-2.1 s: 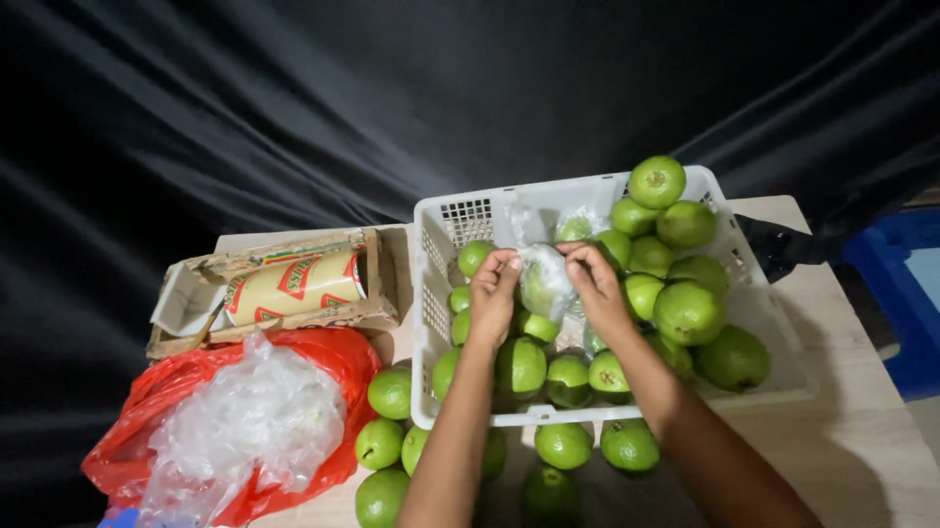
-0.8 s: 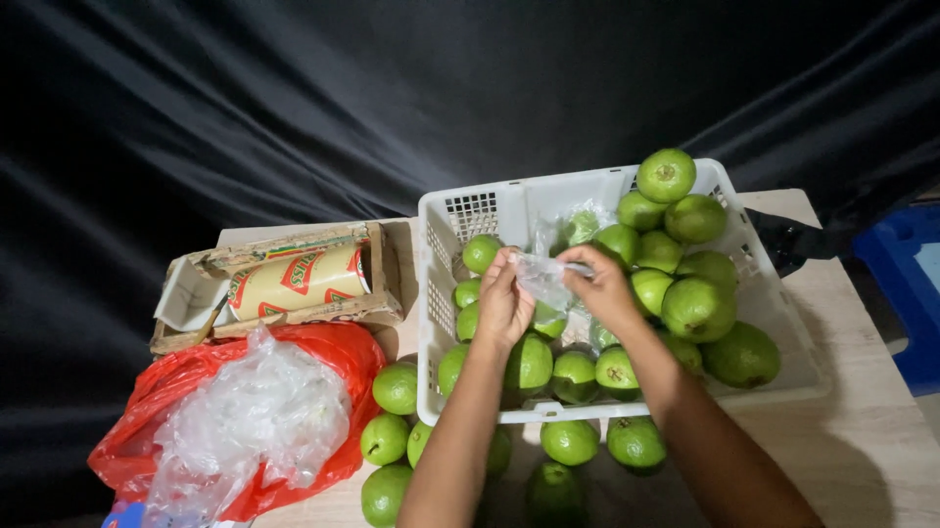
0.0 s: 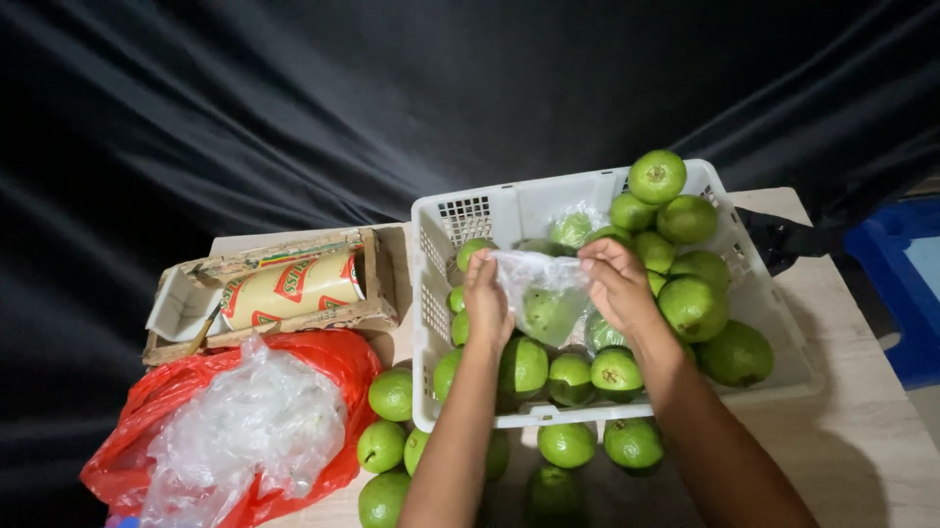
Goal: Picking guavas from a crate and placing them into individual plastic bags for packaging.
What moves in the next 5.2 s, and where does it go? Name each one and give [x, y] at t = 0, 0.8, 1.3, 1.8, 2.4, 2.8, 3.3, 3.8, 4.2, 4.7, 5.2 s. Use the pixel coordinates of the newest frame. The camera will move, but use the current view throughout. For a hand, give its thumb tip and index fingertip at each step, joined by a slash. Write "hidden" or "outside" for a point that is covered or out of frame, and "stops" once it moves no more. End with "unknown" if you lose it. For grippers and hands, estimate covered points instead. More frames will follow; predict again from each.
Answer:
green guava: [548, 311] [552, 313] [572, 311] [540, 321] [542, 324] [533, 315] [547, 336] [570, 318] [587, 304] [606, 289] [605, 281]
clear plastic bag: [542, 282] [538, 278] [575, 288] [556, 278] [555, 278] [543, 267] [576, 288] [583, 335] [558, 317] [587, 307] [570, 291]
left hand: [496, 260]/[494, 255] [503, 233]/[510, 240] [561, 240]/[558, 248] [546, 198]/[568, 205] [559, 195]/[578, 209] [545, 187]/[556, 198] [606, 217]/[616, 219] [645, 235]/[658, 237] [681, 247]/[683, 242] [591, 260]/[578, 263] [549, 246]/[550, 252]
right hand: [585, 260]/[585, 249] [568, 291]/[561, 267] [642, 240]/[658, 236] [635, 278]/[619, 246] [573, 277]/[588, 252] [580, 289]/[584, 293] [541, 304]/[559, 300] [562, 304]/[571, 294] [582, 306]/[589, 291] [602, 299]/[598, 282] [617, 309]/[608, 264]

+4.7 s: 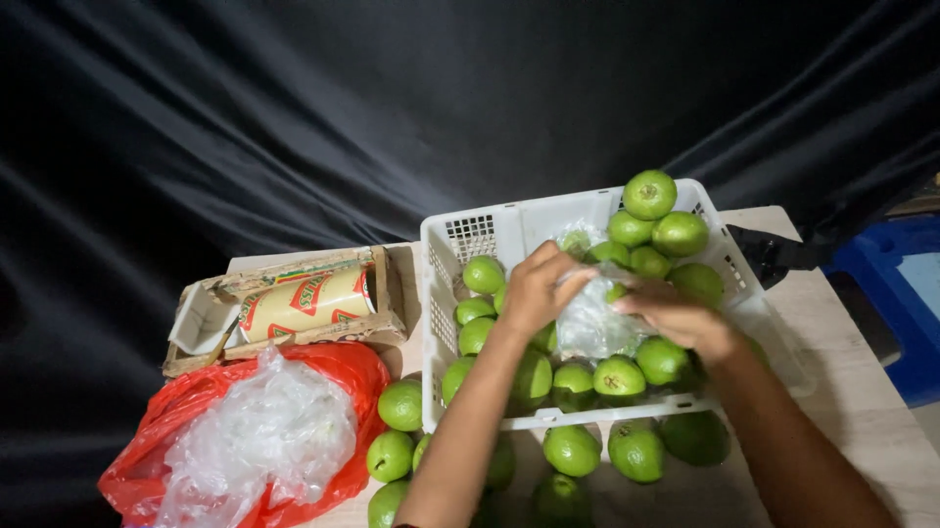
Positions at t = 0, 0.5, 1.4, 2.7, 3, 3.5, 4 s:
green guava: [609, 298] [608, 289] [593, 300] [592, 308] [588, 311] [568, 313] hidden
clear plastic bag: [592, 315] [576, 300] [567, 335] [564, 343] [558, 350] [549, 359] [518, 308]
left hand: [595, 269]/[582, 272] [555, 258]/[556, 263] [550, 292]/[551, 281] [622, 350]/[579, 264] [613, 337]/[586, 274] [533, 274]/[550, 282] [599, 279]/[589, 276]
right hand: [606, 309]/[602, 294] [621, 316]/[611, 274] [623, 297]/[593, 275] [629, 275]/[574, 278] [629, 276]/[554, 284] [606, 289]/[557, 297] [606, 284]/[559, 288]

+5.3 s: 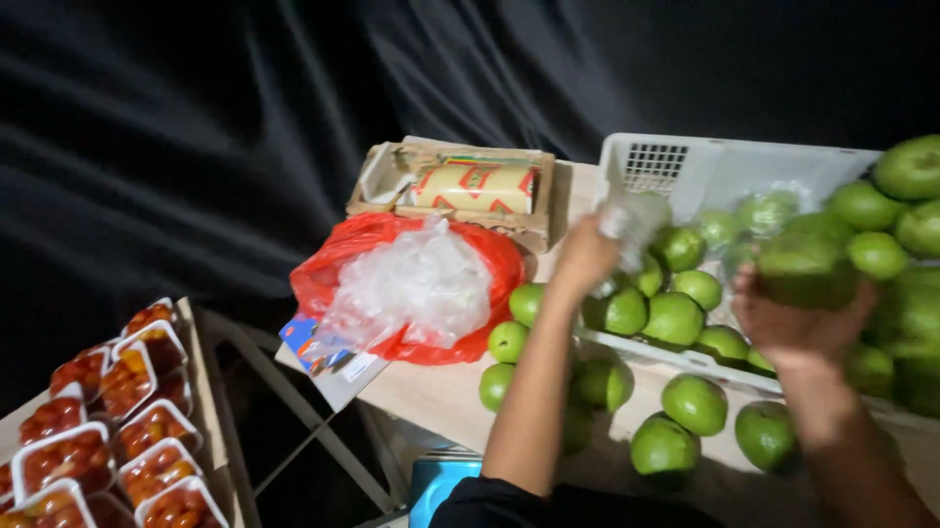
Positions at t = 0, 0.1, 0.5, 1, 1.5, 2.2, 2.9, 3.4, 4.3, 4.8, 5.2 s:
green guava: [805, 270] [811, 262] [805, 263] [807, 263] [797, 262] [764, 260] [774, 260] [775, 259] [668, 203] [654, 205] [648, 204]
clear plastic bag: [632, 227] [530, 195] [431, 265] [429, 257] [404, 232] [401, 220] [423, 227] hidden hidden hidden hidden
left hand: [615, 241]/[625, 226] [540, 209]/[527, 185] [443, 271]/[437, 270] [444, 274]/[417, 258] [422, 235]/[396, 236] [405, 226]/[381, 226] [427, 222]/[406, 220] [694, 267]/[688, 193] [673, 229]/[645, 188] [656, 233]/[650, 195] [832, 385]/[788, 329]
right hand: [867, 271]/[789, 243] [871, 272]/[797, 244] [857, 263]/[790, 242] [864, 274]/[777, 251] [839, 266]/[772, 254] [801, 270]/[758, 250] [816, 266]/[772, 250] [825, 253]/[742, 253] [672, 325]/[661, 315] [754, 303]/[750, 281] [839, 336]/[911, 288]

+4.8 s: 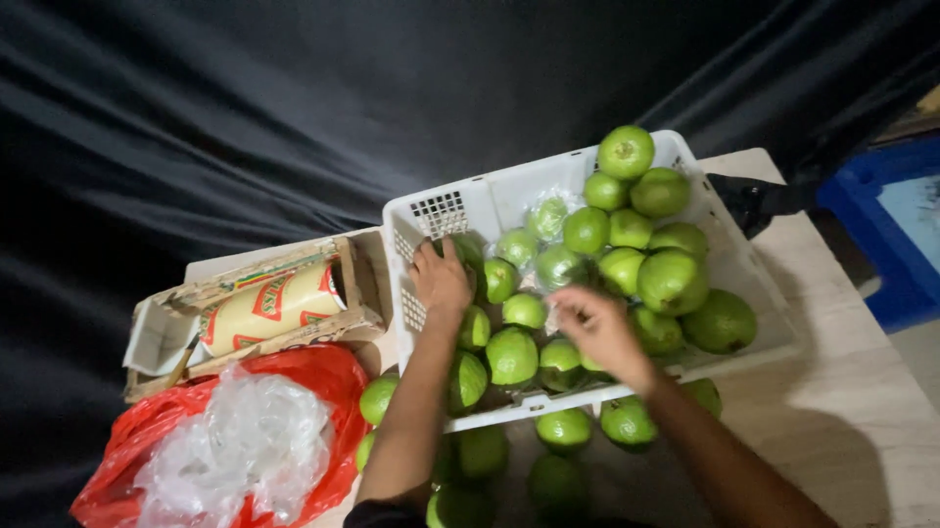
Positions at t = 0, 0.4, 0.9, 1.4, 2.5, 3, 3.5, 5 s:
green guava: [517, 246] [517, 246] [517, 246] [517, 246] [517, 246] hidden hidden [571, 278]
clear plastic bag: [517, 242] [517, 242] [517, 242] [517, 242] [517, 242] hidden hidden [558, 285]
large green guava: [673, 282] [667, 279] [667, 281] [666, 282] [440, 297] [436, 296] [439, 297] [430, 307]
small green guava: [613, 351] [617, 348] [601, 320] [503, 292] [507, 304] stops
left hand: [468, 273]/[447, 241] [640, 369]/[596, 325] [626, 335]/[578, 309] [514, 322]/[501, 272] [393, 280]/[397, 258] [428, 267]/[399, 261] [432, 272]/[403, 267] [501, 327]/[505, 292]
right hand: [560, 317]/[549, 299] [635, 309]/[660, 251] [645, 305]/[667, 251] [643, 309]/[660, 256] [437, 325]/[419, 273] [473, 250]/[461, 229] [532, 261]/[501, 250] [611, 246]/[560, 256]

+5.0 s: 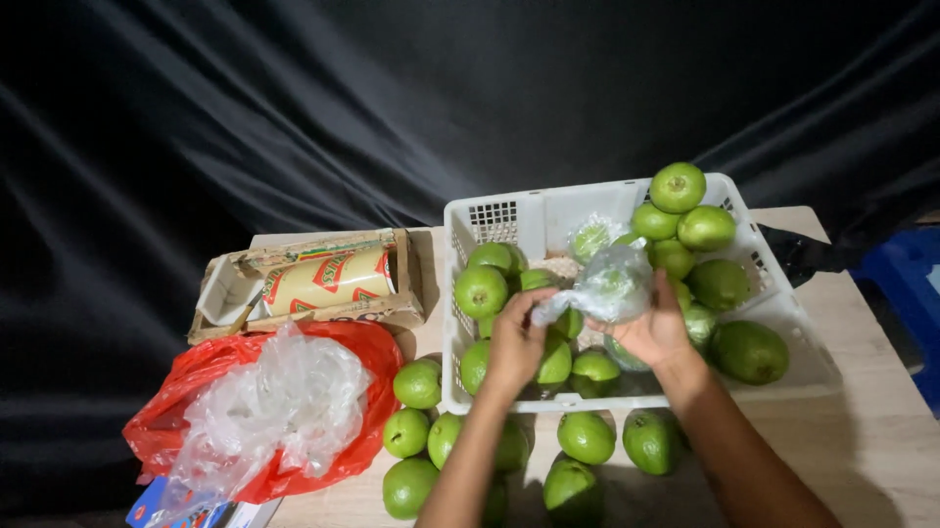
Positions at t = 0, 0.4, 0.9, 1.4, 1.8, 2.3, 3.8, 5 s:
green guava: [617, 283] [591, 299] [611, 326] [603, 334] [630, 336] [634, 320] [589, 323] [618, 295]
clear plastic bag: [602, 289] [589, 282] [626, 304] [607, 308] [623, 307] [628, 301] [613, 283] [576, 312]
left hand: [545, 318]/[554, 285] [576, 270]/[579, 265] [607, 258]/[608, 247] [602, 298]/[594, 291] [617, 297]/[607, 292] [573, 302]/[573, 295] [567, 223]/[583, 230] [534, 253]/[545, 273]
right hand: [657, 261]/[607, 265] [613, 273]/[591, 270] [628, 281]/[624, 265] [620, 285]/[616, 281] [635, 282]/[634, 280] [676, 259]/[678, 260] [666, 263]/[657, 243] [632, 324]/[618, 248]

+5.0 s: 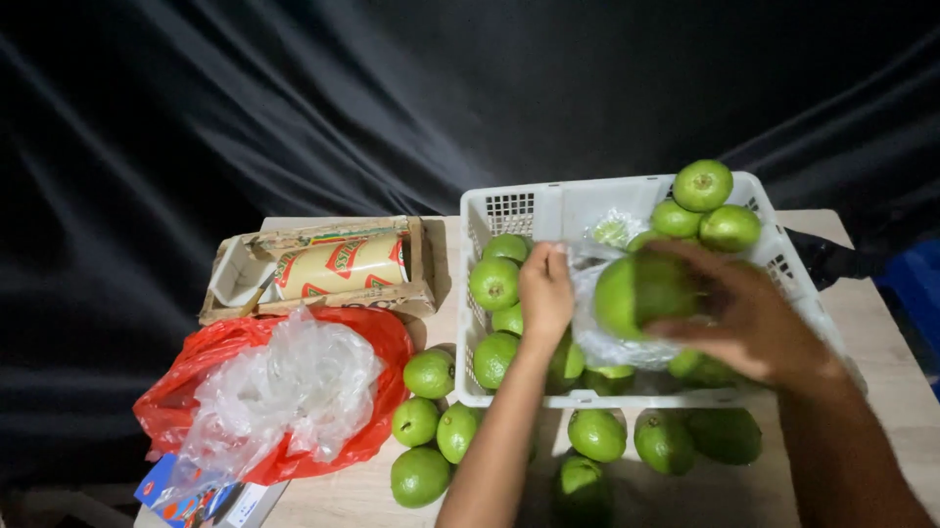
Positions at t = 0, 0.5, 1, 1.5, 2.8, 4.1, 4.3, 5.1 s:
green guava: [643, 296] [576, 314] [567, 333] [562, 344] [554, 328] [559, 339] stops
clear plastic bag: [596, 311] [350, 315] [305, 356] [325, 353] hidden hidden hidden hidden
small green guava: hidden [684, 297] [684, 297] [684, 297] [684, 297] [577, 238] [564, 242] [568, 248]
left hand: [556, 249]/[566, 269] [262, 325]/[292, 311] [334, 366]/[299, 374] [318, 362]/[298, 353] [434, 305]/[407, 274] [582, 360]/[565, 311] stops
right hand: [659, 327]/[648, 248] [570, 337]/[588, 276] [553, 361]/[569, 300] [552, 377]/[561, 307] [566, 316]/[569, 302] [571, 266]/[579, 222] [558, 266]/[565, 228] [621, 258]/[595, 233]

